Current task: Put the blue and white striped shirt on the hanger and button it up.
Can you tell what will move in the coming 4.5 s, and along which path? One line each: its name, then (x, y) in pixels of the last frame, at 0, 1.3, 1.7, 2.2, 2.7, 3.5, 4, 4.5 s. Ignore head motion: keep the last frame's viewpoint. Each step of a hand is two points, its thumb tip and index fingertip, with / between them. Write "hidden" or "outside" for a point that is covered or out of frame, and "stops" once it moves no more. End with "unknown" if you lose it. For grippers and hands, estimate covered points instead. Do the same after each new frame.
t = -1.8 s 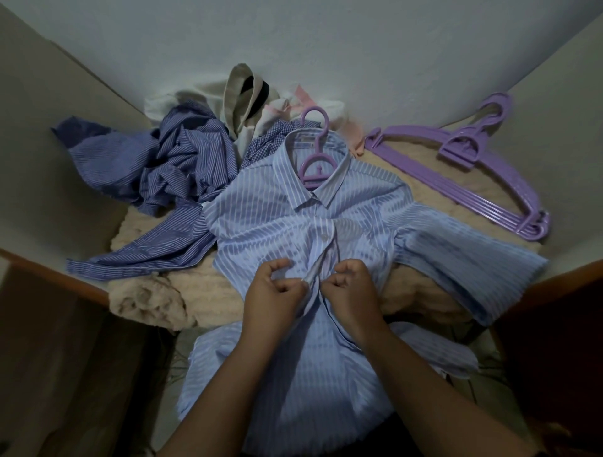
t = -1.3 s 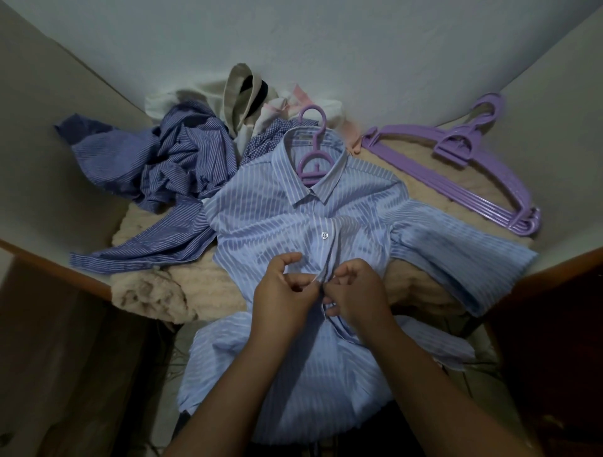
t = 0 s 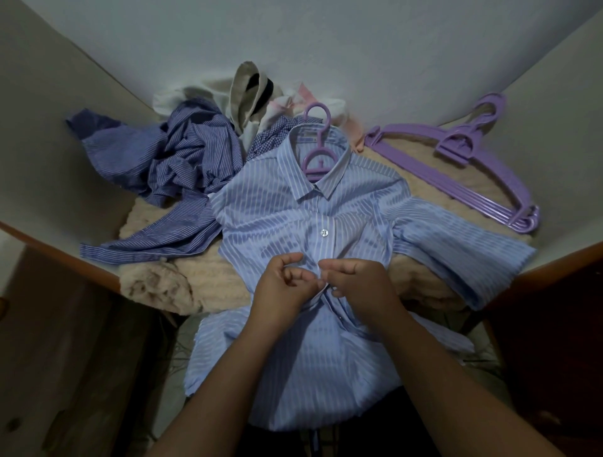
light blue and white striped shirt: (318, 259) (317, 245) (320, 249) (322, 246) (321, 239) (327, 243) (326, 251) (325, 251)
left hand: (323, 281)/(305, 257) (293, 241)/(277, 206) (299, 245)/(281, 226) (317, 272)/(305, 246) (311, 250)/(304, 224) (325, 249)/(305, 224) (327, 259)/(309, 236) (325, 268)/(313, 250)
right hand: (323, 273)/(318, 263) (331, 197)/(337, 168) (355, 250)/(356, 224) (348, 279)/(350, 257) (324, 247)/(334, 233) (341, 252)/(359, 232) (339, 261)/(349, 235) (348, 268)/(367, 249)

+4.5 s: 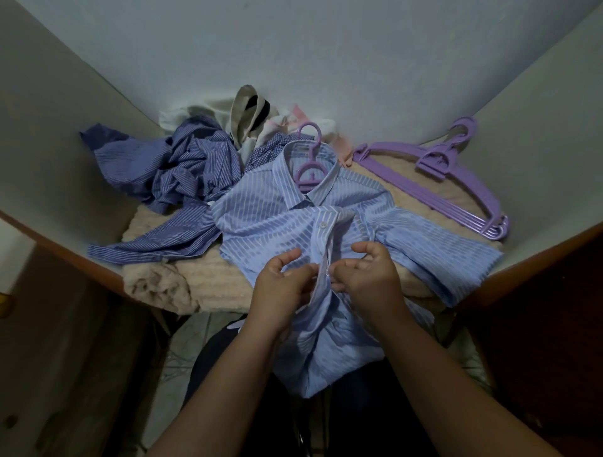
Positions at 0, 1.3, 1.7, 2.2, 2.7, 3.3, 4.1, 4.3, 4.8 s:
left hand: (314, 265)/(303, 250) (334, 273)/(316, 252) (334, 274)/(314, 254) (329, 279)/(325, 273) (332, 279)/(325, 270) (333, 285)/(326, 269) (333, 275)/(324, 256) (333, 273)/(324, 256) (327, 263)/(324, 252)
right hand: (334, 265)/(350, 248) (330, 264)/(347, 255) (337, 267)/(359, 260) (333, 270)/(357, 260) (327, 269)/(351, 259) (331, 269)/(339, 271) (335, 262)/(334, 262) (335, 262)/(345, 266) (334, 265)/(358, 267)

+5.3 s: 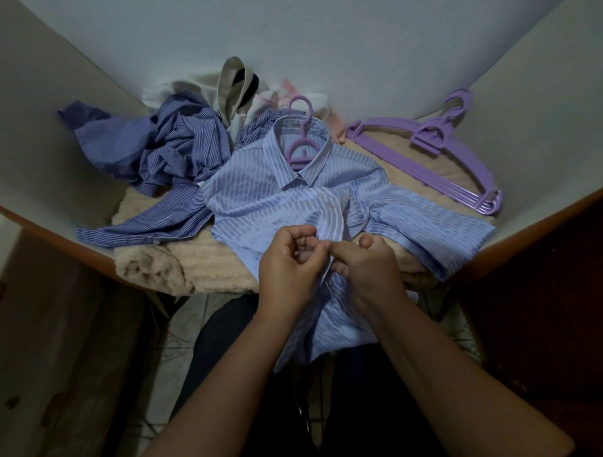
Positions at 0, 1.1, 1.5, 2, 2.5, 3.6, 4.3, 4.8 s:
light blue and white striped shirt: (318, 223) (311, 228) (309, 227) (311, 226) (310, 228) (314, 232) stops
left hand: (325, 241)/(316, 229) (325, 247)/(302, 219) (301, 239)/(284, 224) (305, 239)/(289, 223) (315, 240)/(300, 233) (314, 244)/(306, 233) (309, 255)/(298, 239) (308, 254)/(298, 241)
right hand: (320, 245)/(355, 241) (325, 200)/(353, 193) (322, 225)/(344, 215) (319, 250)/(338, 241) (330, 241)/(351, 234) (333, 248)/(359, 238) (321, 252)/(354, 245) (323, 254)/(330, 251)

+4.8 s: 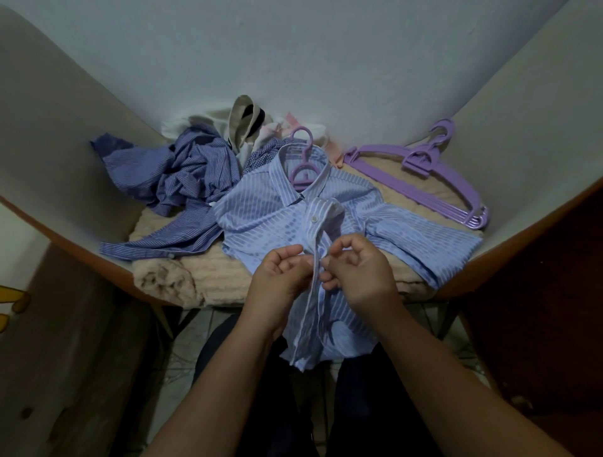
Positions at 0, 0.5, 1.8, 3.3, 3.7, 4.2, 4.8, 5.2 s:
light blue and white striped shirt: (314, 242) (315, 241) (309, 242) (307, 214) (305, 216) (304, 188) (320, 29) outside
purple plastic hanger: (304, 175) (304, 175) (304, 175) (303, 165) (302, 171) (305, 114) outside outside
left hand: (311, 260)/(302, 249) (321, 269)/(305, 252) (303, 276)/(299, 272) (300, 159)/(297, 149) (298, 157)/(297, 155) (297, 114)/(296, 93) outside outside
right hand: (324, 260)/(330, 255) (321, 256)/(313, 253) (308, 273)/(303, 264) (314, 154)/(309, 146) (307, 153)/(303, 149) (309, 77)/(299, 66) outside outside

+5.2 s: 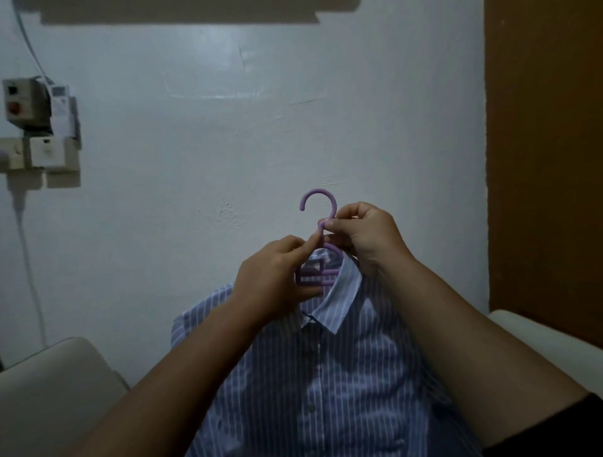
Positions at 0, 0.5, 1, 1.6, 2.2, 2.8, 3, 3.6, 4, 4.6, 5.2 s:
light blue and white striped shirt: (316, 386) (303, 366) (286, 358) (267, 339) (269, 344) (276, 338) (282, 335) (300, 326) (299, 325) (252, 333) (214, 349)
purple plastic hanger: (320, 267) (294, 240) (273, 221) (224, 201) (256, 222) (270, 217) (282, 208) (314, 195) (299, 192) (247, 200) (215, 211)
left hand: (319, 292)/(323, 229) (295, 262)/(292, 208) (275, 242)/(268, 186) (227, 224)/(215, 168) (258, 241)/(249, 185) (273, 235)/(267, 178) (258, 220)/(244, 173) (199, 200)/(209, 201) (232, 224)/(226, 191) (239, 216)/(231, 167) (138, 281)/(132, 206)
right hand: (324, 226)/(332, 220) (342, 232)/(340, 233) (346, 214)/(337, 219) (390, 209)/(383, 223) (302, 204)/(307, 176) (268, 231)/(272, 173) (284, 221)/(285, 167) (313, 207)/(320, 160) (299, 205)/(305, 156) (246, 211)/(254, 160) (215, 225)/(223, 174)

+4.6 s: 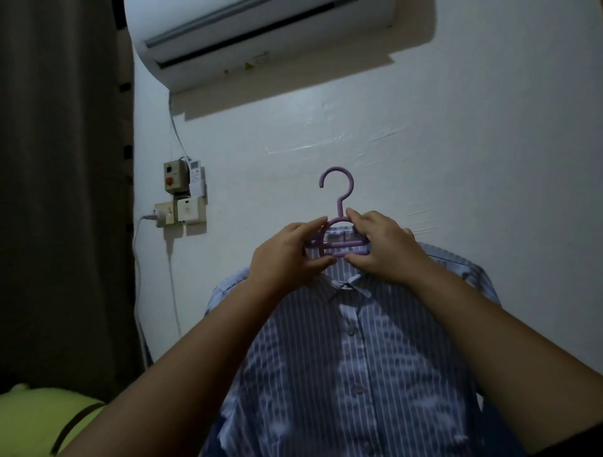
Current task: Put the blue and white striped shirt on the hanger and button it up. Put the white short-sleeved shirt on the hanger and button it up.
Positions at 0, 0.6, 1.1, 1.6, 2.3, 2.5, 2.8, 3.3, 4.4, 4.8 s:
light blue and white striped shirt: (353, 367) (318, 379) (284, 383) (228, 390) outside outside outside stops
purple plastic hanger: (342, 239) (315, 250) (278, 253) (175, 273) hidden hidden hidden hidden hidden hidden
left hand: (335, 254)/(326, 210) (259, 313)/(251, 251) (213, 322)/(210, 261) (146, 332)/(121, 285) (126, 388)/(121, 382) (153, 390)/(144, 373) (210, 406)/(202, 387) outside/(318, 448) (335, 442)/(339, 427) (342, 431)/(346, 422)
right hand: (341, 249)/(345, 202) (314, 263)/(319, 217) (278, 265)/(285, 222) (224, 326)/(254, 285) (189, 396)/(212, 365) (194, 397)/(213, 366) (229, 415)/(245, 383) outside/(361, 453) (363, 443)/(353, 428) (358, 433)/(356, 422)

